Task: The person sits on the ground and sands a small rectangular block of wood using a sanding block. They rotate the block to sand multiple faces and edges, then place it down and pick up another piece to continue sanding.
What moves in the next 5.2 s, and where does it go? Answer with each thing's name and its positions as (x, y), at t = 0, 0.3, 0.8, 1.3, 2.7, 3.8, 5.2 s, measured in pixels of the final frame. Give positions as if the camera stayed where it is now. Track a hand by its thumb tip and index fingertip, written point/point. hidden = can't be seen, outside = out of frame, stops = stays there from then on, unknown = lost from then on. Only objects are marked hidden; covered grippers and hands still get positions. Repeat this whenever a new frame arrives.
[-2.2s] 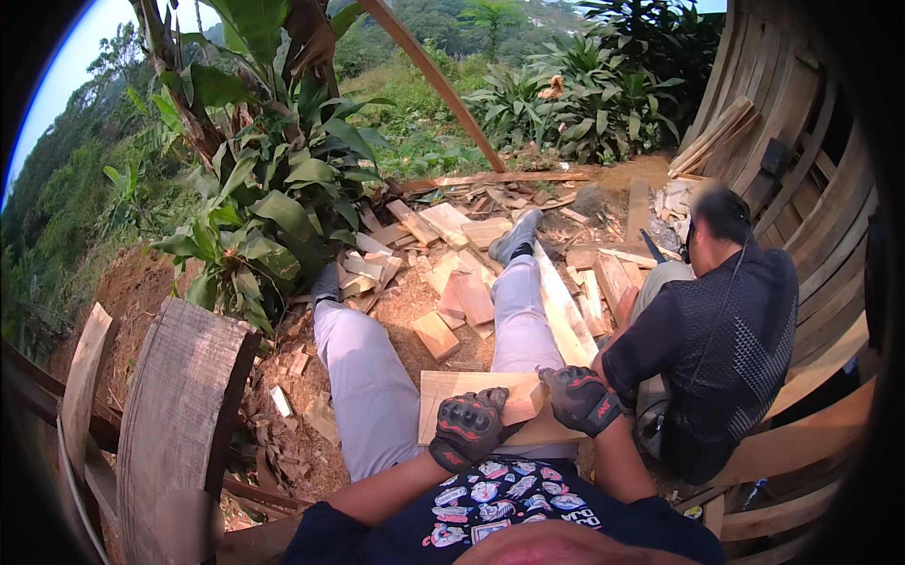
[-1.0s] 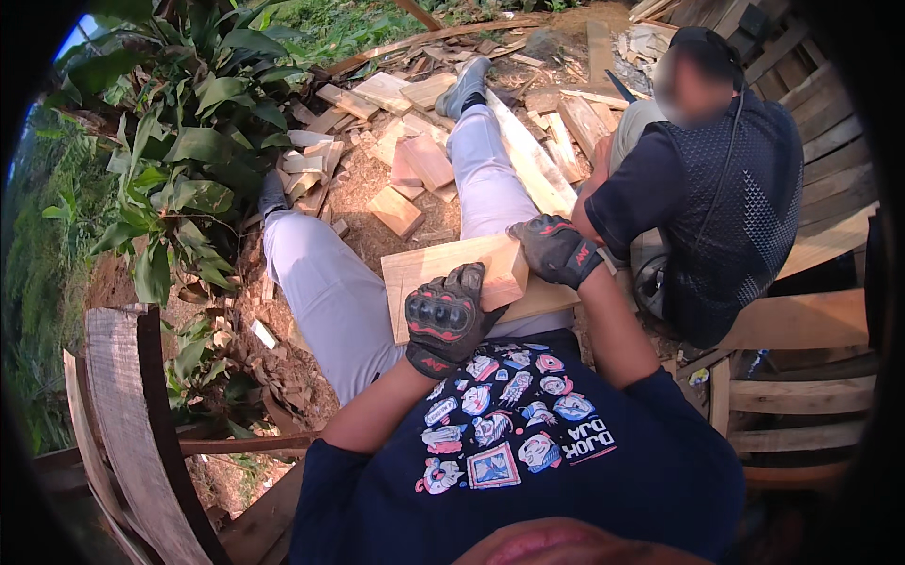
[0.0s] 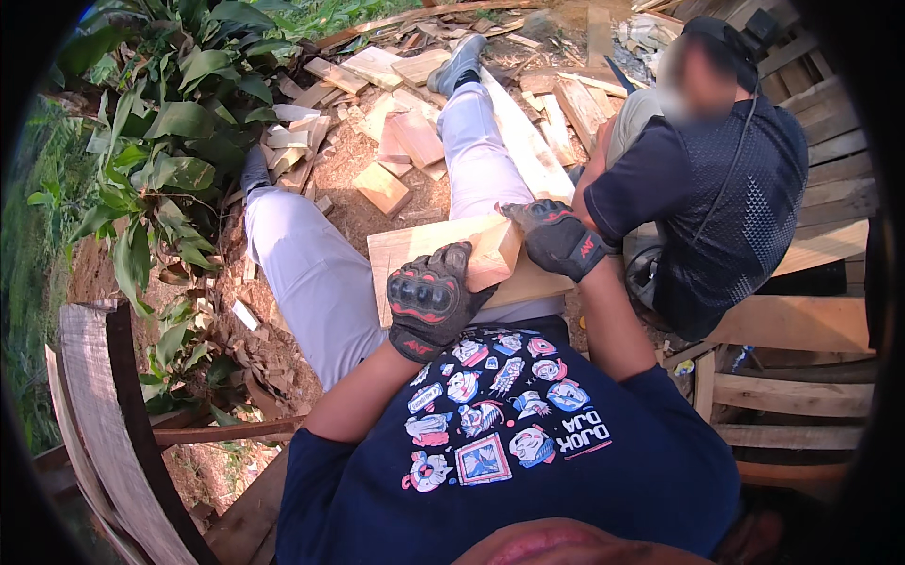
small rectangular wood block: (485, 254) (482, 257) (482, 253) (470, 270) (478, 259) (475, 258) (452, 257)
reddish piece of sandpaper: (502, 209) (494, 219) (508, 213) (470, 239) (488, 223) (510, 223) (472, 232)
left hand: (485, 287)/(462, 247) (487, 286)/(460, 247) (488, 279)/(455, 247) (486, 282)/(454, 250) (487, 283)/(455, 247) (486, 284)/(454, 248) (478, 273)/(436, 255)
right hand: (525, 232)/(501, 206) (534, 239)/(501, 214) (532, 242)/(503, 212) (517, 265)/(478, 232) (524, 246)/(490, 217) (526, 243)/(519, 212) (475, 287)/(477, 229)

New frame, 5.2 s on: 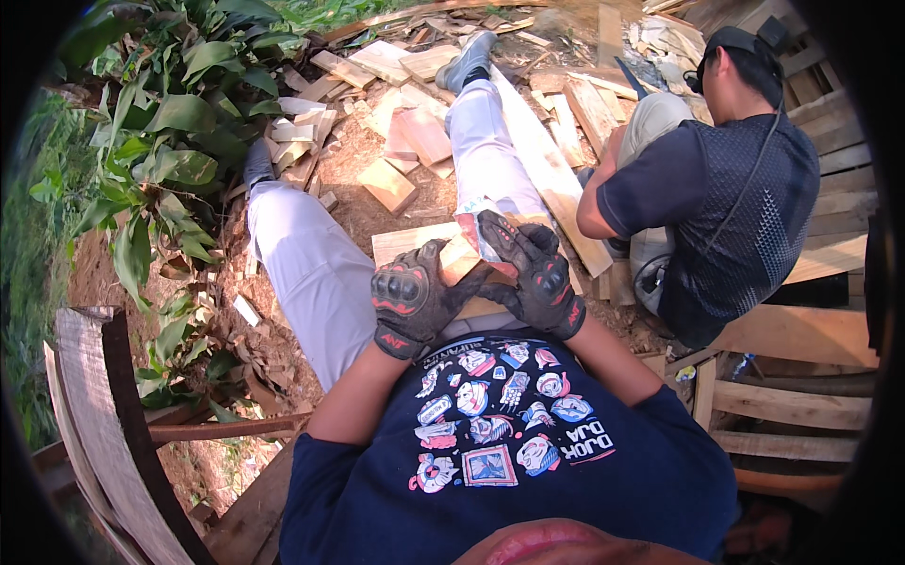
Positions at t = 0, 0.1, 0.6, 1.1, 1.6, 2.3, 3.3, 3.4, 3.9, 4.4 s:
small rectangular wood block: (458, 258) (457, 259) (475, 265) (479, 263) (485, 260) (489, 259) (496, 267) stops
reddish piece of sandpaper: (479, 234) (476, 235) (493, 224) (484, 222) (495, 216) (528, 213) (526, 221) stops
left hand: (485, 276)/(442, 257) (484, 276)/(441, 254) (489, 284)/(455, 247) (491, 285)/(458, 247) (493, 287)/(460, 247) (482, 296)/(464, 249) (492, 303)/(479, 253) stops
right hand: (481, 290)/(485, 232) (481, 286)/(484, 226) (510, 245)/(501, 220) (524, 246)/(494, 220) (538, 246)/(498, 216) (547, 230)/(538, 206) (545, 239)/(534, 222) (544, 241)/(532, 221) (533, 243)/(526, 220) (536, 242)/(535, 238)

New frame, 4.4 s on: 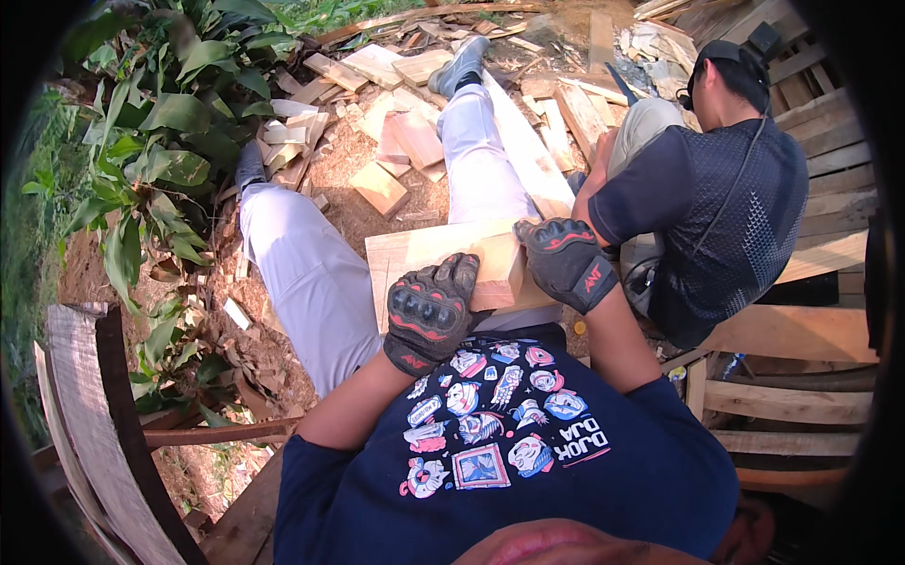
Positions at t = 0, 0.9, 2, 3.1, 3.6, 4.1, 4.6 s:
small rectangular wood block: (491, 270) (480, 265) (477, 280) (468, 269) (475, 263) (483, 264) (483, 262)
reddish piece of sandpaper: (519, 227) (491, 217) (481, 245) (496, 236) (507, 227) (527, 216) (536, 220)
left hand: (487, 309)/(472, 258) (484, 291)/(459, 251) (485, 307)/(463, 262) (473, 296)/(449, 253) (463, 310)/(457, 256) (476, 298)/(456, 252) (479, 297)/(454, 253)
right hand: (529, 246)/(529, 241) (529, 252)/(500, 218) (526, 277)/(491, 244) (527, 286)/(498, 261) (527, 257)/(522, 229) (527, 231)/(529, 221) (549, 224)/(533, 204)

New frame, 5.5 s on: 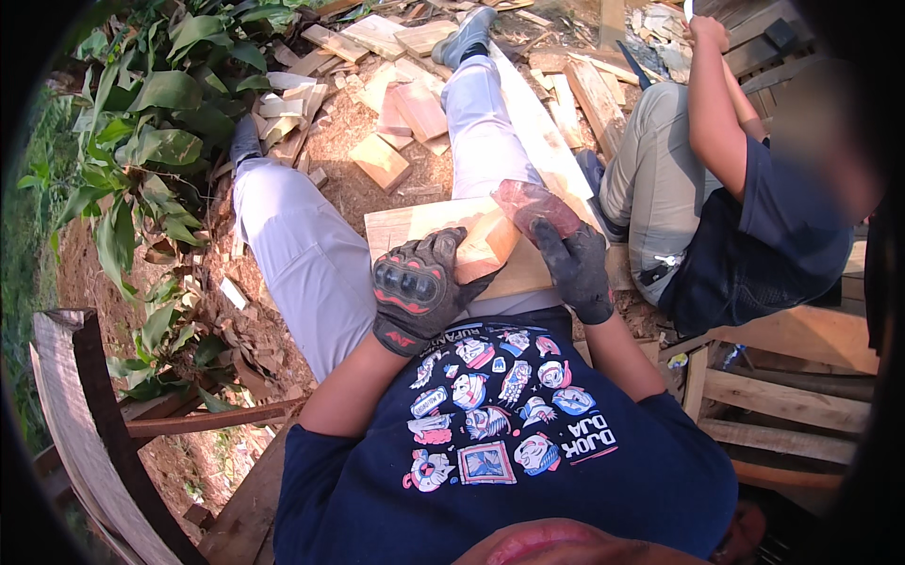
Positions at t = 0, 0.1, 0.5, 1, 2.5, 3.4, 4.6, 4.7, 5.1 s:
small rectangular wood block: (482, 243) (482, 244) (480, 248) (489, 245) (499, 252) (490, 254) (483, 249) (475, 257) (479, 243)
reddish piece of sandpaper: (532, 209) (529, 220) (516, 217) (532, 201) (528, 210) (500, 211) (499, 207) (492, 224) (510, 205)
right hand: (539, 224)/(527, 208) (533, 236)/(522, 210) (523, 250)/(510, 214) (539, 215)/(526, 189) (545, 223)/(529, 205) (537, 245)/(511, 218) (530, 244)/(507, 215) (525, 250)/(499, 223) (530, 241)/(506, 213)

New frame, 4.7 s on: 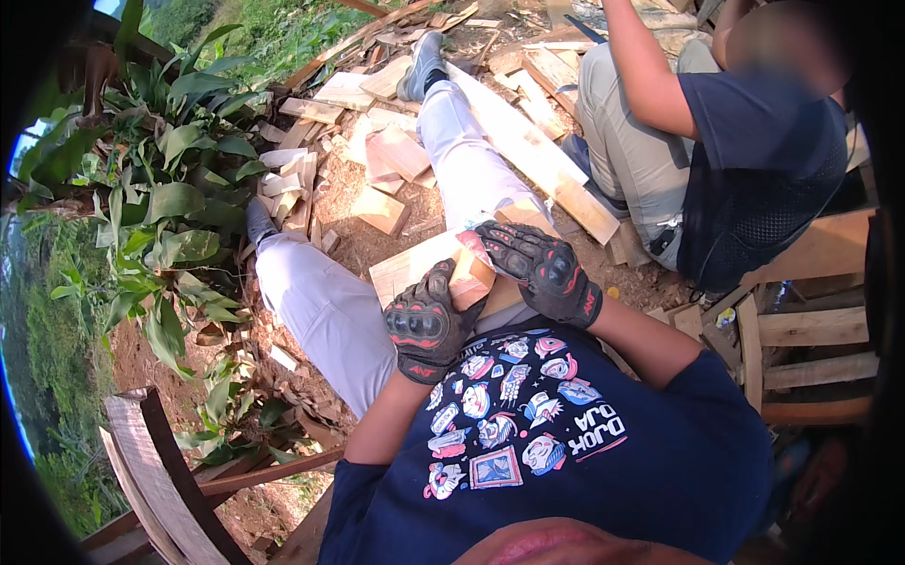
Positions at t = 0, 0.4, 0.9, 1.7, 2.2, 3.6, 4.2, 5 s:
small rectangular wood block: (468, 278) (469, 264) (464, 265) (458, 264) (445, 253) stops
reddish piece of sandpaper: (472, 244) (485, 222) (472, 213) (445, 217) (440, 213) hidden hidden hidden
left hand: (480, 295)/(448, 263) (484, 287)/(447, 261) (480, 289)/(443, 262) (472, 278)/(444, 250) (458, 275)/(443, 246) (461, 268)/(442, 234) stops
right hand: (512, 259)/(478, 242) (515, 249)/(482, 231) (506, 243)/(476, 227) (490, 235)/(460, 216) (477, 235)/(448, 214) (467, 237)/(448, 209) stops

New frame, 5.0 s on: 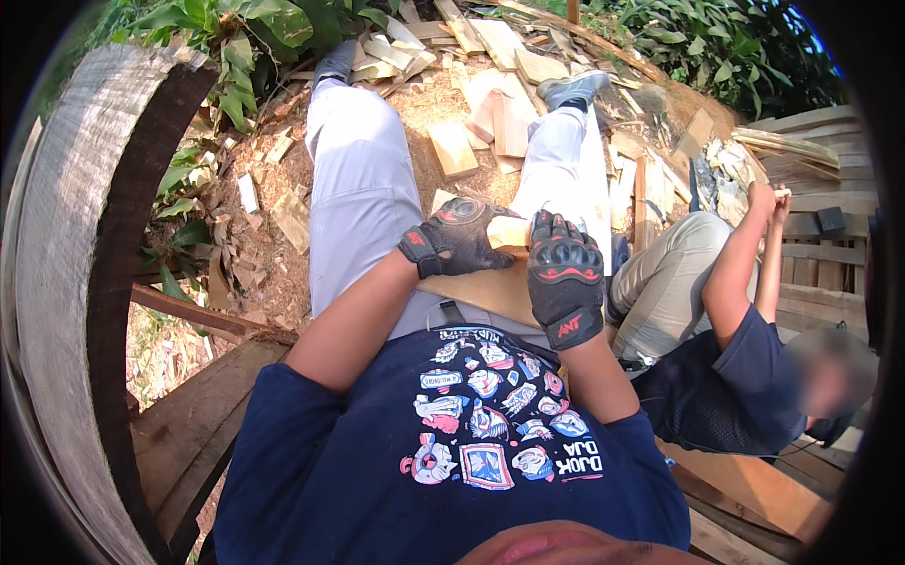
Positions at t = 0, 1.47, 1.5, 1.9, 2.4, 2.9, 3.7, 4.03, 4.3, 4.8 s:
small rectangular wood block: (509, 234) (507, 230) (506, 228) (508, 233) (509, 234) (517, 266) (504, 273) (517, 262) (527, 262) (497, 179)
reddish piece of sandpaper: hidden hidden hidden hidden hidden (535, 235) (523, 256) (573, 218) (548, 223) (499, 184)
left hand: (510, 263)/(519, 228) (505, 264)/(516, 229) (505, 264)/(517, 229) (502, 259)/(514, 224) (506, 263)/(519, 232) (507, 275)/(525, 242) (488, 279)/(510, 240) (488, 279)/(514, 240) (497, 280)/(522, 241) (485, 212)/(487, 163)
right hand: (536, 246)/(545, 215) (536, 237)/(537, 209) (535, 234)/(536, 208) (539, 240)/(542, 212) (544, 247)/(547, 212) (564, 272)/(544, 241) (544, 303)/(530, 263) (573, 254)/(571, 221) (550, 248)/(549, 222) (503, 197)/(497, 192)

